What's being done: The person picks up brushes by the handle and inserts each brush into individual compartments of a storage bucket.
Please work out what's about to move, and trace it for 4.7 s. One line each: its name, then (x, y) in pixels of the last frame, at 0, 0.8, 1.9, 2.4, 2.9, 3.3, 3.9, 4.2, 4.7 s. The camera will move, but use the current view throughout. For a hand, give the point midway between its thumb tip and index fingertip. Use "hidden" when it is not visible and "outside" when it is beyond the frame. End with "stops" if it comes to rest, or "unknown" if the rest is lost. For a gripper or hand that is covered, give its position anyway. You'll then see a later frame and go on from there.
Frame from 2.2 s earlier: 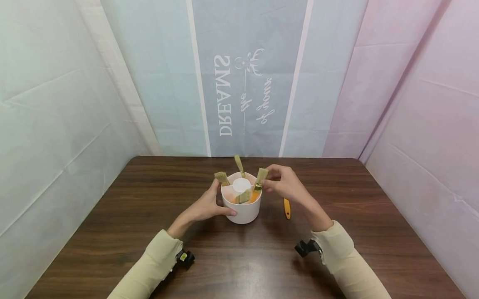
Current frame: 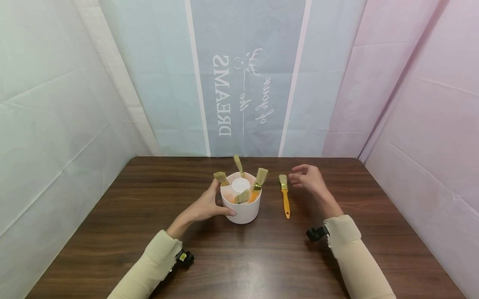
paintbrush with yellow-orange handle: (285, 196) (285, 196) (289, 196) (289, 195) (290, 193) (290, 191) (290, 186) (290, 185) (290, 182)
right hand: (295, 174) (290, 184) (291, 189) (291, 187) (291, 185) (292, 182) (292, 178) (291, 175) (290, 171)

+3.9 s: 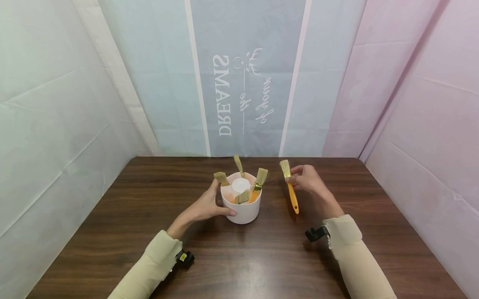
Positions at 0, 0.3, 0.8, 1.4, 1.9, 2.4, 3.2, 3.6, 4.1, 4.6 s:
paintbrush with yellow-orange handle: (290, 187) (290, 185) (289, 182) (288, 180) (285, 180) (280, 181) (274, 178) (273, 173) (273, 170) (273, 167)
right hand: (292, 178) (291, 175) (290, 171) (288, 169) (285, 168) (280, 168) (278, 165) (280, 161) (282, 159) (283, 156)

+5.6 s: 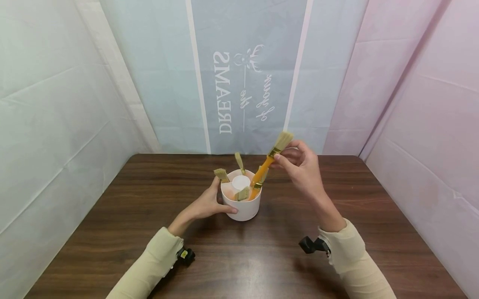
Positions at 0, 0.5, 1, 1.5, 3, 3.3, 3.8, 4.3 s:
paintbrush with yellow-orange handle: (269, 161) (264, 162) (260, 165) (256, 167) (250, 172) (249, 175) stops
right hand: (281, 153) (274, 156) (269, 160) (265, 162) (257, 165) (256, 170) (256, 172) (255, 174)

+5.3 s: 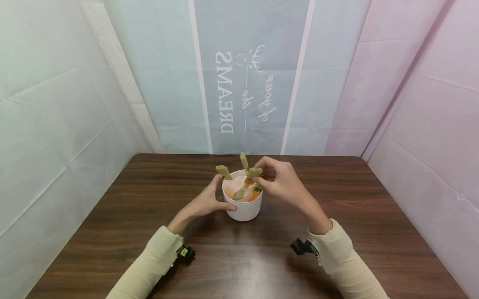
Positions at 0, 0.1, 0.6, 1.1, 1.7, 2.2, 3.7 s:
paintbrush with yellow-orange handle: (249, 179) (248, 181) (248, 183) (247, 183) (247, 184) (246, 185) (240, 184)

